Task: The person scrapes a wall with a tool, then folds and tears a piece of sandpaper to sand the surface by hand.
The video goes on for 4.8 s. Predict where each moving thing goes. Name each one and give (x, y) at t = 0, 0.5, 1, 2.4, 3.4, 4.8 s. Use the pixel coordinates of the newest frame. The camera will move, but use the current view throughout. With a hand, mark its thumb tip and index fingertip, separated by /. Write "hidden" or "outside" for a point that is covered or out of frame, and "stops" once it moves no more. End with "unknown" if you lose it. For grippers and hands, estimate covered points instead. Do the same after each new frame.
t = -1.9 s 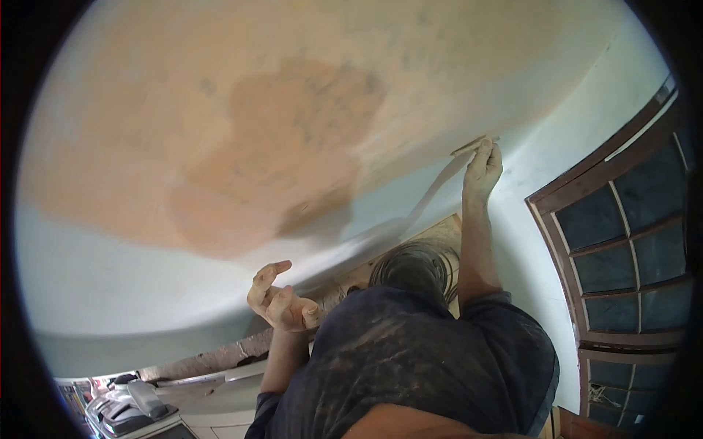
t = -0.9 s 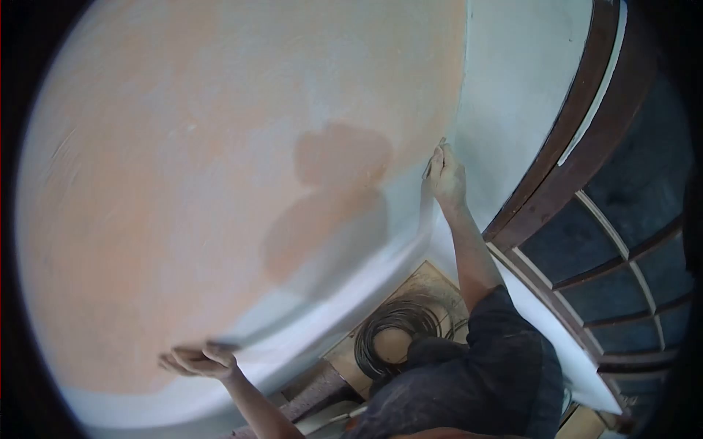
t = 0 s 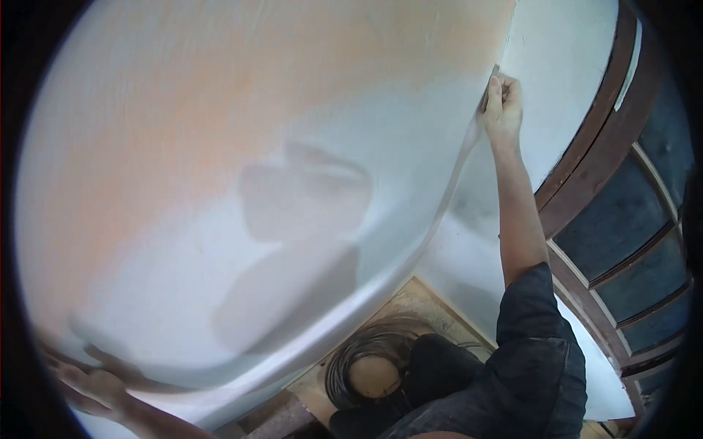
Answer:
folded brown sandpaper: (489, 88) (485, 84) (142, 336) hidden hidden (489, 91)
right hand: (492, 78)/(486, 83) (488, 75)/(486, 72) (137, 340)/(123, 335) unknown

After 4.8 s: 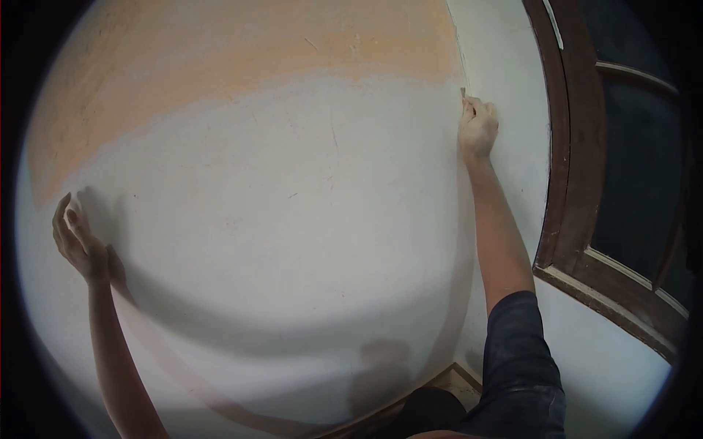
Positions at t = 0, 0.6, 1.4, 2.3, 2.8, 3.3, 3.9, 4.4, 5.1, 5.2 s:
folded brown sandpaper: (465, 104) (185, 121) (169, 234) (190, 336) (231, 311) (215, 346) (217, 340) (110, 248) (98, 242) (99, 245)
left hand: (69, 212)/(66, 196) (73, 208)/(72, 196) (117, 215)/(116, 205) (174, 335)/(166, 341) (223, 336)/(218, 338) (218, 357)/(209, 346) (215, 351)/(218, 344) (116, 262)/(121, 255) (98, 247)/(101, 245) (103, 247)/(103, 246)
right hand: (466, 100)/(468, 98) (188, 113)/(189, 109) (165, 235)/(159, 234) (256, 356)/(244, 343) (250, 323)/(227, 276) (218, 336)/(207, 320) (218, 331)/(218, 327) (114, 246)/(114, 240) (100, 229)/(104, 224) (95, 237)/(100, 231)

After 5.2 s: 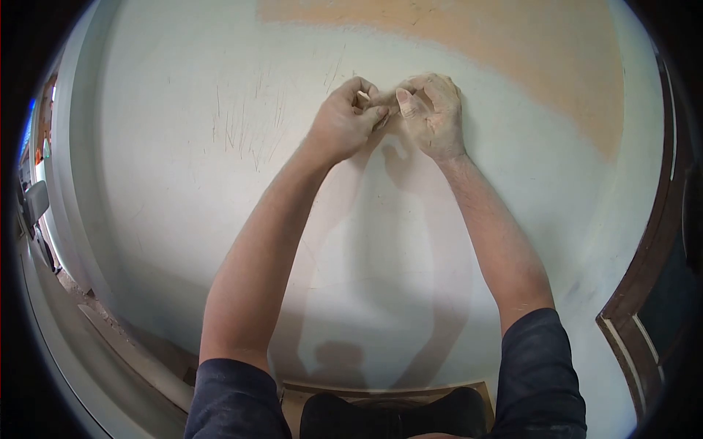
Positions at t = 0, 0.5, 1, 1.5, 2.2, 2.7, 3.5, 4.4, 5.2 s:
folded brown sandpaper: (384, 102) (387, 109) (461, 95) (469, 122) (462, 127) (474, 133) (445, 181) (432, 347) (484, 266)
left hand: (384, 107)/(378, 105) (382, 107)/(374, 107) (453, 91)/(459, 90) (464, 116)/(472, 122) (459, 128)/(459, 128) (418, 105)/(481, 140) (437, 175)/(446, 173) (427, 342)/(441, 340) (465, 263)/(452, 198)
right hand: (399, 93)/(408, 94) (405, 109)/(403, 101) (501, 89)/(478, 77) (500, 106)/(488, 113) (489, 135)/(468, 124) (502, 110)/(470, 107) (466, 183)/(447, 171) (471, 352)/(477, 334) (493, 275)/(491, 273)

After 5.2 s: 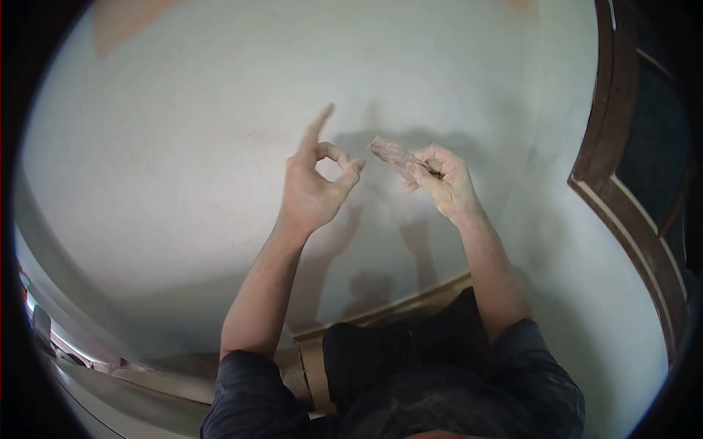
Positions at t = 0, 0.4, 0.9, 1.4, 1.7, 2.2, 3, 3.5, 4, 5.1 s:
folded brown sandpaper: (398, 157) (366, 91) (175, 95) (113, 59) (109, 74) (132, 55) (103, 59) (111, 52) (152, 29) (161, 14)
left hand: (362, 164)/(322, 106) (337, 131)/(321, 101) (170, 96)/(162, 107) (110, 72)/(111, 61) (111, 77)/(108, 59) (175, 69)/(145, 40) (128, 66)/(110, 50) (147, 56)/(122, 40) (182, 67)/(171, 28) (197, 37)/(172, 7)
right hand: (411, 164)/(409, 162) (378, 107)/(366, 103) (196, 119)/(204, 99) (227, 34)/outside (234, 37)/outside (228, 34)/outside (224, 38)/outside (228, 33)/outside (228, 37)/outside (232, 37)/outside

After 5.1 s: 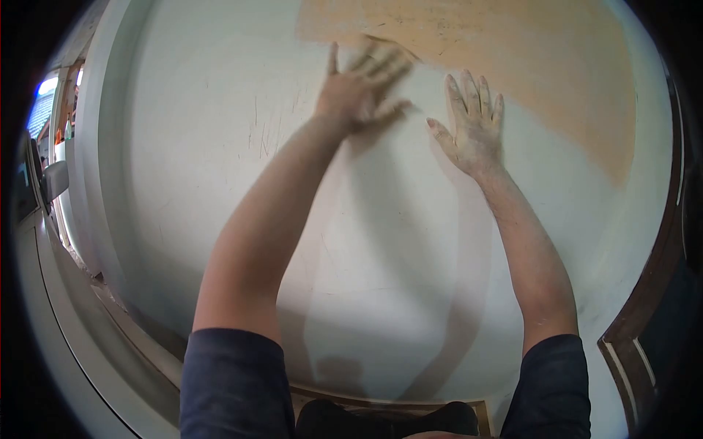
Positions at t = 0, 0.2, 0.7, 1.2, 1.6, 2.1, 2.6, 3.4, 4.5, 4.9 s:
folded brown sandpaper: (387, 52) (312, 37) (391, 43) (319, 45) (325, 45) (336, 50) (347, 55) (313, 45) (369, 71) (398, 66)
left hand: (406, 99)/(397, 53) (368, 60)/(331, 26) (412, 95)/(390, 40) (359, 70)/(340, 35) (356, 67)/(314, 41) (391, 53)/(346, 40) (392, 96)/(361, 46) (364, 76)/(341, 43) (370, 102)/(366, 70) (313, 79)/(299, 58)

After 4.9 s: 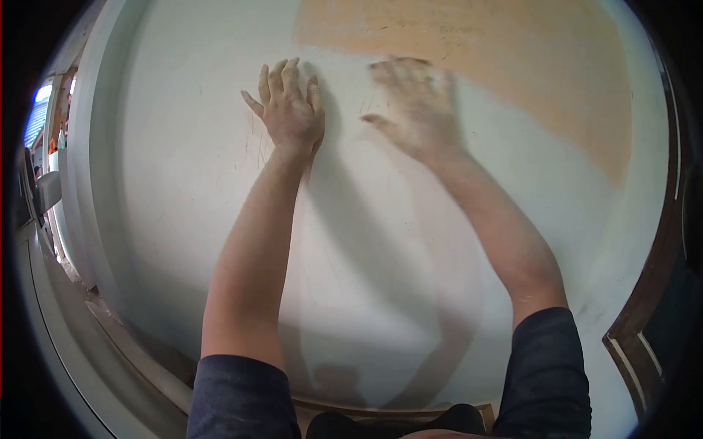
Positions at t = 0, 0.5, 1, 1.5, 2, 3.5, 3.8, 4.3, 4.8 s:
folded brown sandpaper: (401, 69) (418, 70) (597, 188) (526, 118) (504, 70) (611, 222) (548, 340) (570, 120) (606, 190)
left hand: (311, 84)/(296, 61) (307, 79)/(291, 58) (304, 83)/(293, 58) (305, 87)/(291, 62) (303, 83)/(291, 61) (265, 91)/(259, 72) (268, 90)/(258, 72) (274, 91)/(262, 72) (388, 125)/(375, 78)
right hand: (368, 120)/(381, 69) (361, 124)/(401, 63) (578, 167)/(600, 165) (491, 163)/(511, 115) (452, 103)/(485, 67) (598, 218)/(612, 206) (541, 331)/(557, 322) (523, 134)/(551, 111) (591, 175)/(606, 173)

